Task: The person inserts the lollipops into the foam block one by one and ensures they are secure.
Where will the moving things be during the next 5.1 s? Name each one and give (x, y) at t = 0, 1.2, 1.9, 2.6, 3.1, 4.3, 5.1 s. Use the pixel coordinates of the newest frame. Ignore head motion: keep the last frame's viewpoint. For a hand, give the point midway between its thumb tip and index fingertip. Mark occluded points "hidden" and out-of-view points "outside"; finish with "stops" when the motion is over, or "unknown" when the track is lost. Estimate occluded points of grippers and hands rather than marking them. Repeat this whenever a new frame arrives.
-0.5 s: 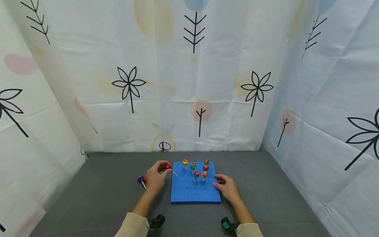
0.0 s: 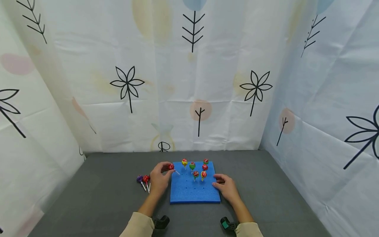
dark red lollipop: (172, 168) (181, 167) stops
left hand: (171, 168) (181, 167) (182, 167) (181, 167) (175, 172) (153, 177) (139, 177)

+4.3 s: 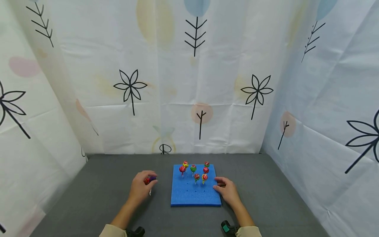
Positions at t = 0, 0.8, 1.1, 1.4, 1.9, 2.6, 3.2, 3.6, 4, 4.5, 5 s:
purple lollipop: (141, 182) (141, 182) (141, 182) (141, 181) (141, 181) (143, 180) (144, 180) (147, 175) (151, 173) (156, 173) (163, 173)
left hand: (154, 179) (140, 178) (139, 180) (140, 180) (141, 182) (141, 182) (142, 179) (146, 174) (150, 172) (154, 173) (161, 173)

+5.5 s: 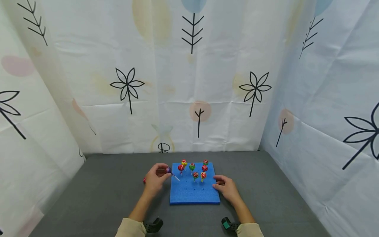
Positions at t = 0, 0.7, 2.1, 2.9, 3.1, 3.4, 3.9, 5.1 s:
purple lollipop: (169, 171) (178, 173) (184, 173) (185, 174) stops
left hand: (168, 171) (176, 173) (185, 174) (186, 176) (186, 176) (186, 177) (187, 177) (183, 180)

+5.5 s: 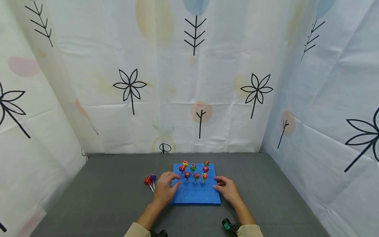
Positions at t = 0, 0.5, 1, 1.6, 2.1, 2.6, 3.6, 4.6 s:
left hand: (179, 182) (173, 183) (166, 183) (160, 180) (153, 177) (149, 178) stops

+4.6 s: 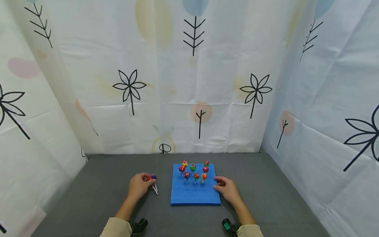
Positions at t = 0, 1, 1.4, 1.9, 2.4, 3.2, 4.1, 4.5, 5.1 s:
bright red lollipop: (149, 179) (155, 171) (160, 168) (165, 167) (172, 170) (180, 175) (188, 180) (191, 182) (193, 183)
left hand: (150, 180) (156, 170) (160, 167) (166, 166) (172, 169) (180, 174) (189, 181) (192, 183) (195, 185)

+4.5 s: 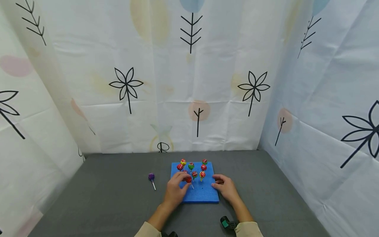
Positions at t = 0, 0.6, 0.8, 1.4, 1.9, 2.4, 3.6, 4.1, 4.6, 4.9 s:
left hand: (190, 182) (193, 183) (194, 183) (195, 183) (195, 184) (194, 185) (168, 181) (162, 178) (155, 177) (152, 177)

